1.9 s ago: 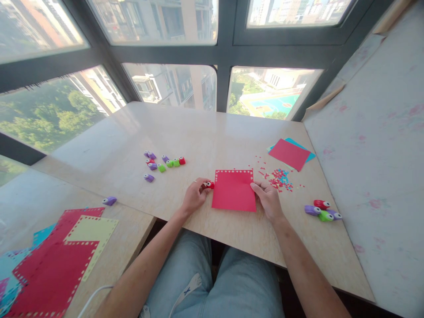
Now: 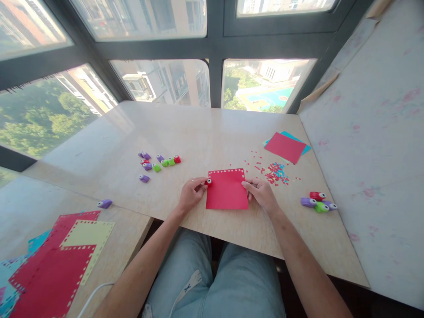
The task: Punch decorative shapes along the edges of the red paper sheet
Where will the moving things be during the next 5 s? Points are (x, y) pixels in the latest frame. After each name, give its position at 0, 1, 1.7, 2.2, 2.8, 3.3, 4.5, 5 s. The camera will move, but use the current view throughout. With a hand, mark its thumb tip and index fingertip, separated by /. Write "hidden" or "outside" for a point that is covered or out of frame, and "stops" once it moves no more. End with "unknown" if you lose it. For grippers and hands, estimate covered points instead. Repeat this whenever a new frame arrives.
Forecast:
red craft punch: (207, 182) (207, 182) (207, 183) (208, 183) (209, 183) (208, 182) (199, 176) (196, 174)
left hand: (206, 186)/(210, 181) (210, 179)/(203, 187) (212, 181)/(205, 185) (213, 181)/(207, 184) (211, 182)/(206, 185) (211, 181)/(205, 185) (202, 178)/(200, 179) (200, 175)/(196, 177)

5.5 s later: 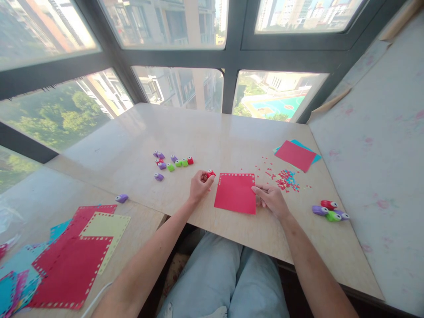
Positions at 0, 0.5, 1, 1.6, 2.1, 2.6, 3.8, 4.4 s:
red paper sheet with punched edges: (236, 193) (247, 184) (242, 191) (243, 211) (242, 215) (242, 211) (248, 214) (241, 211)
red craft punch: (211, 175) (211, 174) (211, 174) (215, 177) (227, 183) (266, 162) (311, 212) (311, 212)
left hand: (214, 175)/(210, 177) (215, 175)/(211, 177) (214, 175)/(210, 176) (218, 179)/(215, 177) (228, 187)/(225, 181) (269, 168)/(265, 165) (302, 176)/(294, 181) (232, 172)/(231, 176)
right hand: (253, 188)/(250, 186) (266, 183)/(263, 184) (262, 190)/(259, 191) (265, 208)/(262, 209) (265, 212)/(262, 213) stops

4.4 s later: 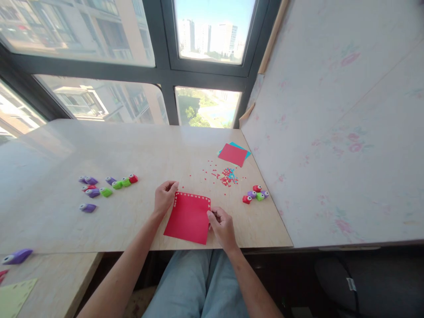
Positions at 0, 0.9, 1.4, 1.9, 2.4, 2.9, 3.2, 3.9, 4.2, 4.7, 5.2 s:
purple craft punch: (88, 208) (88, 208) (88, 208) (88, 208) (88, 208) (88, 208) (88, 208) (88, 208) (91, 207) (94, 206) (139, 202)
left hand: (178, 183)/(179, 187) (171, 184)/(173, 189) (170, 184)/(173, 189) (169, 184)/(171, 190) (168, 184)/(171, 189) (167, 184)/(171, 189) (166, 187)/(170, 192) (88, 215)/(74, 212) (98, 207)/(89, 203) (99, 208)/(93, 200) (140, 204)/(140, 196)
right hand: (209, 212)/(207, 216) (210, 211)/(208, 213) (210, 210)/(208, 212) (208, 211)/(208, 214) (208, 211)/(208, 213) (206, 211)/(206, 213) (207, 211)/(207, 213) (205, 209)/(209, 210) (203, 205)/(206, 207) (204, 203)/(206, 205) (203, 202)/(205, 203)

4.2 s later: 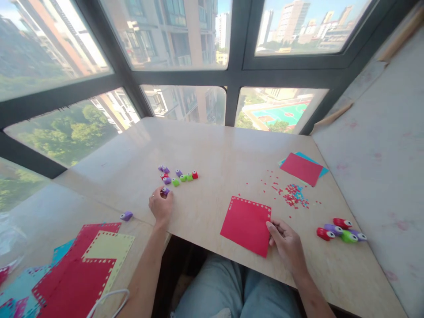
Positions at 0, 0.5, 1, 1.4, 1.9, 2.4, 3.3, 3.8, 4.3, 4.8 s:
red paper sheet with punched edges: (246, 225) (246, 223) (245, 221) (246, 212) (255, 200) (259, 199) stops
purple craft punch: (165, 191) (167, 191) (200, 197) (222, 197) (234, 190) stops
left hand: (170, 192)/(164, 187) (170, 193)/(167, 185) (201, 199)/(201, 192) (222, 200)/(225, 194) (233, 195)/(236, 187) stops
right hand: (267, 222)/(265, 223) (267, 219)/(266, 220) (266, 218)/(264, 218) (265, 206)/(263, 208) (274, 196)/(272, 197) (278, 196)/(276, 196) stops

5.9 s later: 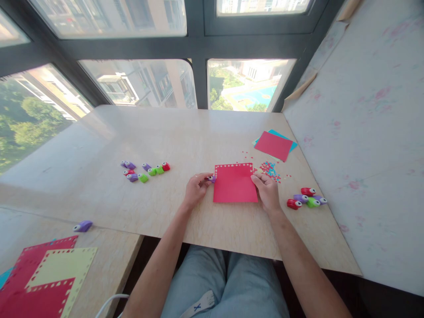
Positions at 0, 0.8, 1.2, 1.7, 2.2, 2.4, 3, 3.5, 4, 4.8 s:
red paper sheet with punched edges: (235, 183) (234, 184) (234, 187) (236, 189) (238, 191) (238, 191) (238, 192) (236, 192) (234, 189) (233, 187)
left hand: (209, 182)/(213, 175) (214, 185)/(215, 178) (215, 185)/(215, 178) (208, 180)/(209, 180) (206, 180)/(208, 182) (206, 181)/(209, 183) (208, 181)/(211, 182) (212, 178)/(206, 187) stops

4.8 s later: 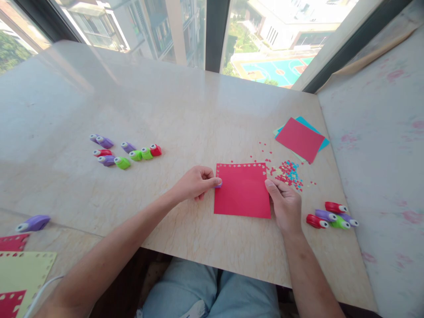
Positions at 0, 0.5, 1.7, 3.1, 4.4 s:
purple craft punch: (218, 185) (218, 185) (218, 186) (215, 181) (202, 170)
left hand: (222, 181)/(211, 187) (223, 181)/(212, 180) (223, 181)/(211, 181) (221, 190)/(217, 181) (210, 173)/(204, 169)

